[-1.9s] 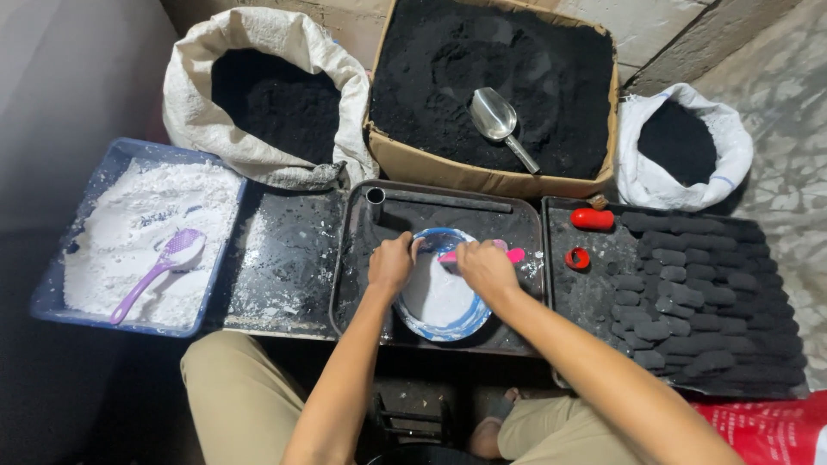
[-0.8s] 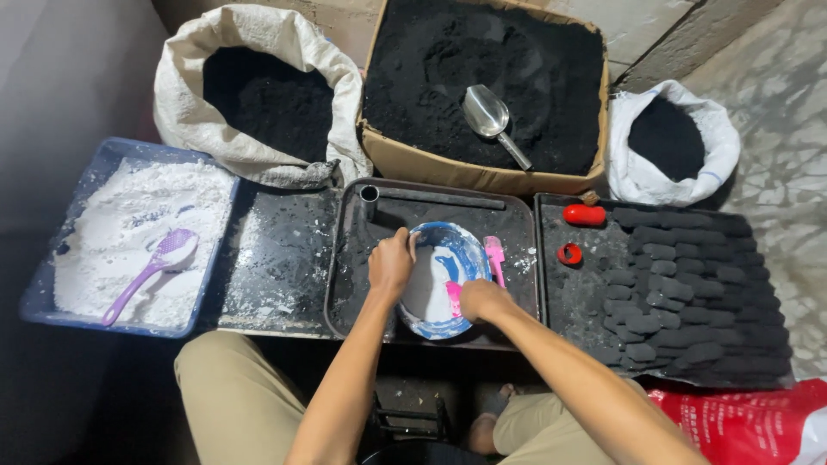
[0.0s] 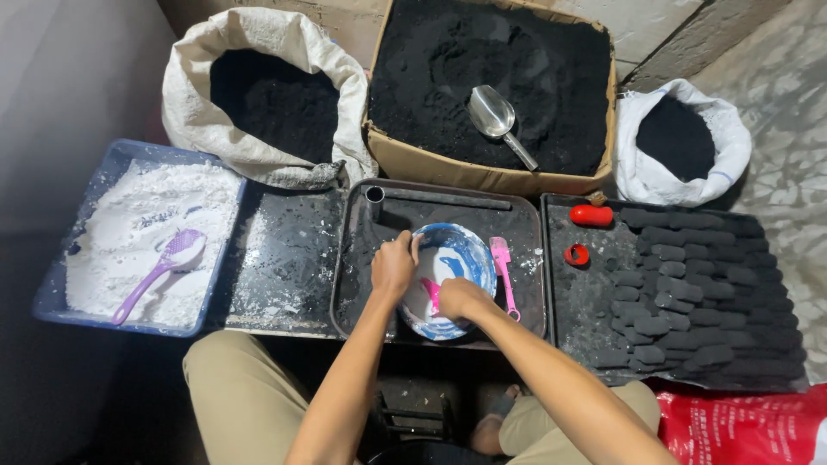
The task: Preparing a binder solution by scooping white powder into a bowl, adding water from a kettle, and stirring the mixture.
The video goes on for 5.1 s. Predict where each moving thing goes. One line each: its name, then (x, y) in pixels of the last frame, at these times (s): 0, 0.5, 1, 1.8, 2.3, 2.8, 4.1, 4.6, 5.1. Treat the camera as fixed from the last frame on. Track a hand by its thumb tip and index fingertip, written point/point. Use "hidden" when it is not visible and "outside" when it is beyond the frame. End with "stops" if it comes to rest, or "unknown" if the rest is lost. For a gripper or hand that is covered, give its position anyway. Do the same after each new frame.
pink plastic stirring scoop: (435, 294) (446, 291) (463, 286) (434, 270) (440, 298) (445, 246) (443, 255) (450, 275) (456, 250)
right hand: (445, 309)/(449, 305) (462, 294)/(457, 289) (474, 294)/(467, 283) (443, 274)/(438, 267) (457, 291)/(446, 286) (457, 249)/(453, 246) (458, 254)/(453, 253) (465, 274)/(462, 275) (464, 247)/(463, 247)

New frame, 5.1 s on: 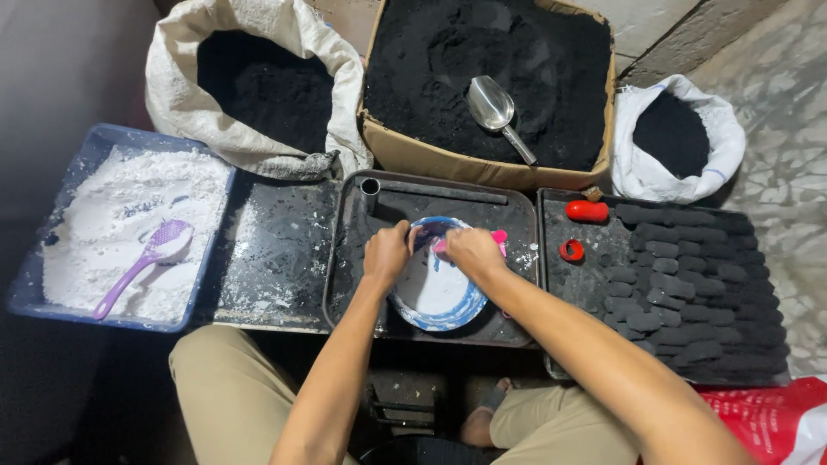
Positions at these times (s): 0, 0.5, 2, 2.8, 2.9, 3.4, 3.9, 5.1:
pink plastic stirring scoop: (452, 244) (477, 277) (444, 285) (462, 251) (460, 240) (425, 264) (427, 291) (443, 249)
left hand: (416, 230)/(408, 240) (417, 230)/(407, 241) (407, 232)/(400, 245) (410, 227)/(403, 240) (412, 226)/(403, 240) (406, 225)/(399, 239) (409, 227)/(400, 235) (414, 214)/(407, 219)
right hand: (460, 241)/(459, 241) (478, 285)/(481, 292) (452, 293)/(453, 292) (476, 253)/(473, 245) (470, 245)/(465, 235) (432, 264)/(424, 254) (445, 289)/(432, 282) (456, 251)/(453, 255)

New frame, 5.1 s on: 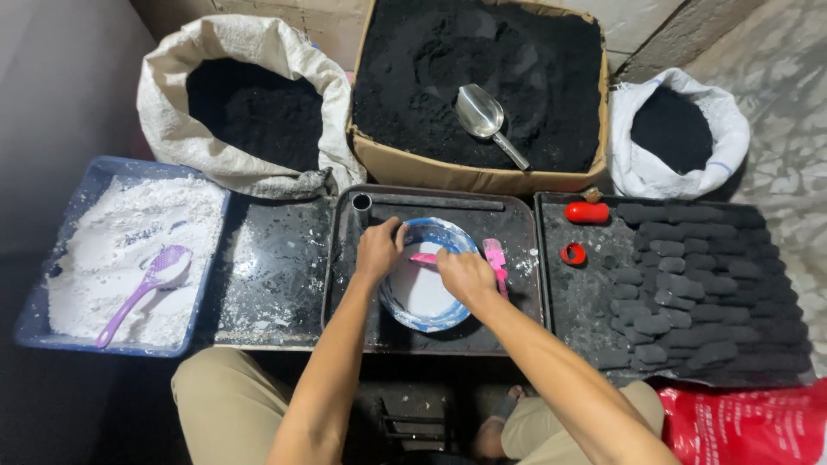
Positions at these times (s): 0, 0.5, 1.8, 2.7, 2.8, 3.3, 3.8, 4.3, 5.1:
pink plastic stirring scoop: (438, 261) (439, 265) (424, 277) (449, 281) (454, 282) (455, 248) (466, 271) (449, 291) (429, 291)
left hand: (406, 228)/(401, 232) (407, 232)/(403, 235) (408, 232)/(404, 235) (406, 231)/(401, 238) (408, 232)/(402, 236) (409, 236)/(398, 234) (404, 234)/(395, 234) (403, 233)/(400, 244) (397, 228)/(394, 248)
right hand: (451, 263)/(449, 266) (454, 265)/(448, 266) (437, 276)/(425, 274) (465, 282)/(456, 277) (469, 283)/(462, 280) (465, 252)/(464, 250) (473, 280)/(475, 285) (472, 314)/(465, 305) (444, 294)/(440, 293)

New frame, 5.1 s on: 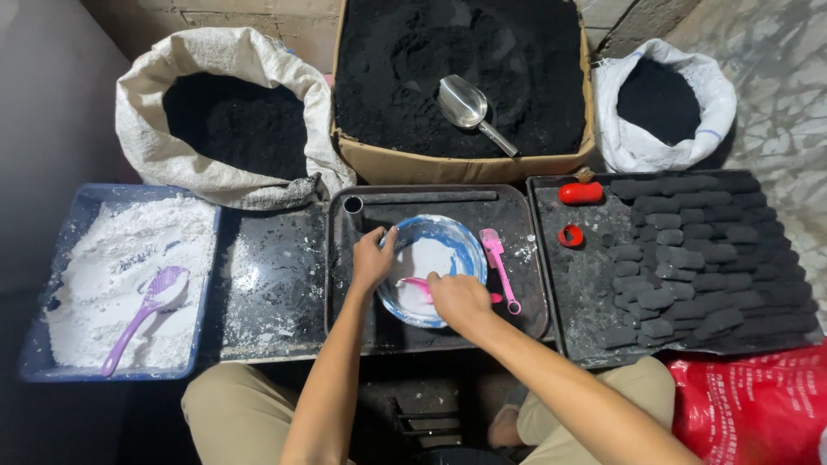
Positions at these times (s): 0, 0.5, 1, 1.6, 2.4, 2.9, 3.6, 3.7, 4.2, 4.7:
pink plastic stirring scoop: (430, 287) (453, 240) (439, 234) (426, 249) (442, 301) (458, 289) (470, 283) (475, 282) (474, 268) (465, 248)
right hand: (445, 289)/(441, 288) (461, 243)/(461, 242) (448, 230)/(448, 237) (435, 243)/(429, 243) (460, 296)/(449, 291) (474, 289)/(462, 282) (483, 294)/(477, 284) (487, 293)/(481, 284) (480, 276)/(483, 286) (469, 256)/(469, 257)

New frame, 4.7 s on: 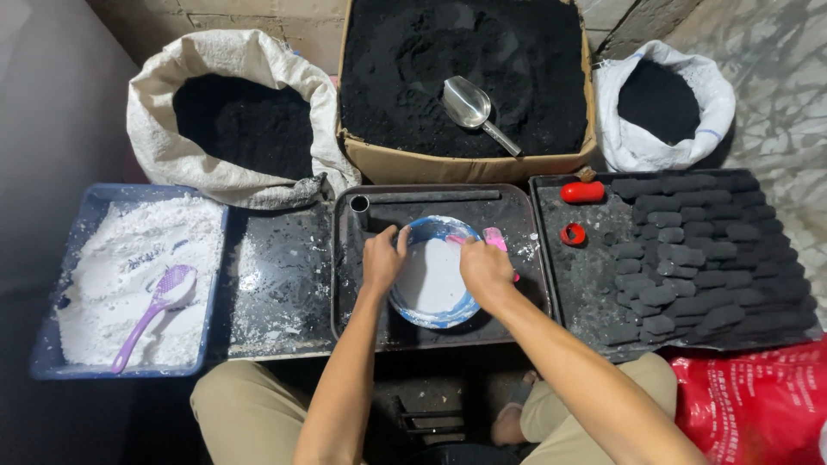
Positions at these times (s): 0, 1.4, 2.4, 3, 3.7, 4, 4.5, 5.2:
pink plastic stirring scoop: (470, 247) (432, 288) (450, 242) (475, 261) (450, 294) (439, 295) (429, 289) (446, 277)
right hand: (475, 254)/(474, 256) (450, 286)/(428, 283) (456, 245)/(454, 241) (482, 266)/(488, 275) (469, 299)/(472, 302) (457, 303)/(459, 304) (443, 301)/(444, 300) (460, 282)/(454, 274)

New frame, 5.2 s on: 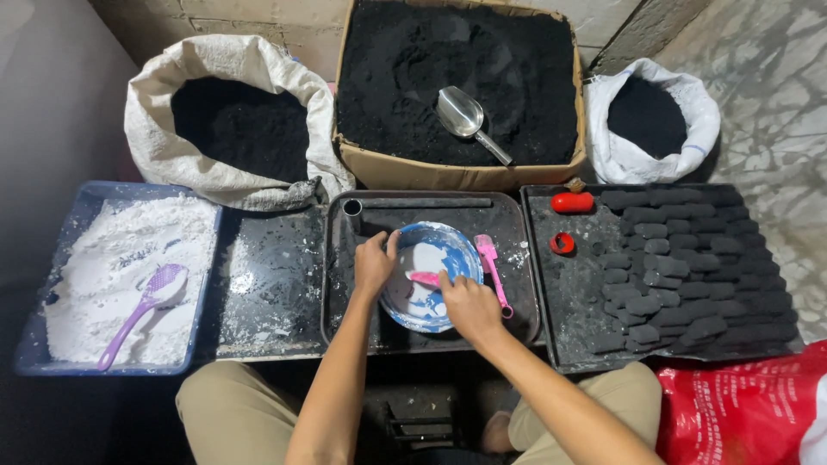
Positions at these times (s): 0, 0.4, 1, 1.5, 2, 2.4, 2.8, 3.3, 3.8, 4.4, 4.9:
pink plastic stirring scoop: (437, 280) (453, 282) (447, 258) (438, 278) (460, 278) (444, 271) (442, 287) (471, 279) (461, 251) (435, 254) (428, 278)
left hand: (399, 234)/(390, 238) (400, 234)/(389, 237) (400, 235)/(395, 240) (401, 235)/(395, 246) (401, 234)/(392, 241) (402, 234)/(391, 239) (402, 235)/(391, 238) (405, 236)/(393, 238) (405, 236)/(395, 238) (399, 232)/(397, 243) (400, 233)/(398, 255)
right hand: (450, 286)/(445, 278) (462, 290)/(457, 281) (460, 268)/(454, 256) (457, 291)/(447, 275) (475, 290)/(461, 278) (461, 290)/(458, 275) (464, 304)/(454, 286) (483, 292)/(478, 282) (467, 258)/(467, 266) (447, 259)/(448, 263) (439, 278)/(437, 280)

